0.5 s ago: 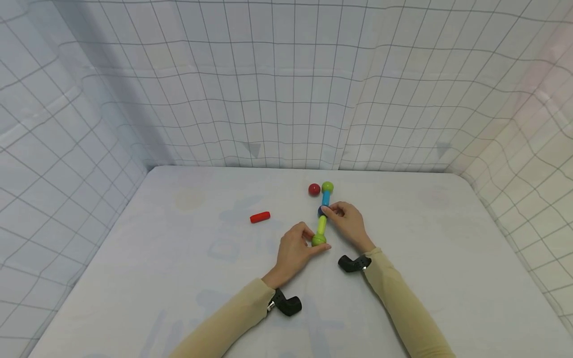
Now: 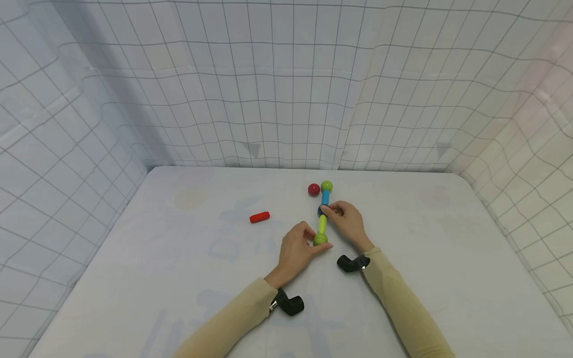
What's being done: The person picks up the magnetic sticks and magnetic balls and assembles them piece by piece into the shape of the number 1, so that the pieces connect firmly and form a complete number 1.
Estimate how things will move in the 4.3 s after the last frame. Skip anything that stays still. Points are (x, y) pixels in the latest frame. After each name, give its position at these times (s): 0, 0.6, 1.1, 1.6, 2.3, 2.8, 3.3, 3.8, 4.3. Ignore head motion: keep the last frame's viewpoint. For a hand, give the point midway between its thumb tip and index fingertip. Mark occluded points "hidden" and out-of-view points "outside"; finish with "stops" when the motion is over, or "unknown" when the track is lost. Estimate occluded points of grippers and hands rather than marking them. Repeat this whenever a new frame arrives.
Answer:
red magnetic stick: (260, 217) (260, 217) (260, 217) (260, 217) (266, 221) (287, 228) (304, 241) (309, 247) (315, 248)
left hand: (313, 241) (312, 237) (291, 226) (263, 213) (262, 219) (286, 227) (298, 238) (305, 242) (310, 245)

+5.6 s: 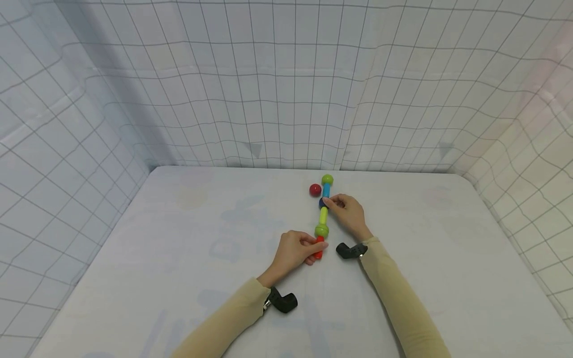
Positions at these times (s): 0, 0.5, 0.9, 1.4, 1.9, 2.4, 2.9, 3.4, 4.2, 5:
red magnetic ball: (315, 190) (315, 190) (315, 190) (315, 190) (315, 190) (314, 190) (311, 192) (307, 199) (304, 223) (300, 228)
left hand: (314, 245) (314, 245) (303, 233) (296, 204) (304, 187) (307, 188) (304, 191) (301, 197) (297, 222) (294, 226)

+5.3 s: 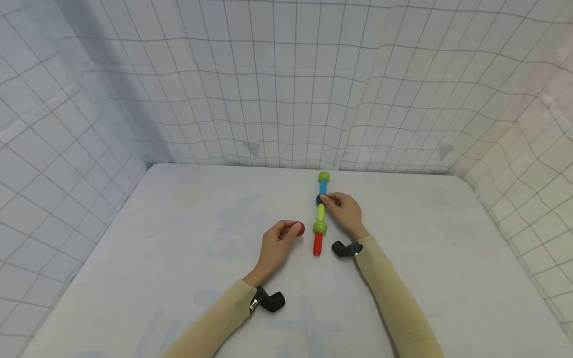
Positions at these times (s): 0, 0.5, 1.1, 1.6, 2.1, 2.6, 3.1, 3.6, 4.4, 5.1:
red magnetic ball: (298, 229) (292, 223) (291, 222) (292, 224) (298, 234) (303, 247) (310, 257) (312, 260) (318, 259) (318, 259)
left hand: (291, 225) (284, 220) (283, 219) (285, 223) (291, 233) (297, 246) (303, 257) (305, 261) stops
right hand: (314, 197) (324, 210) (308, 243) stops

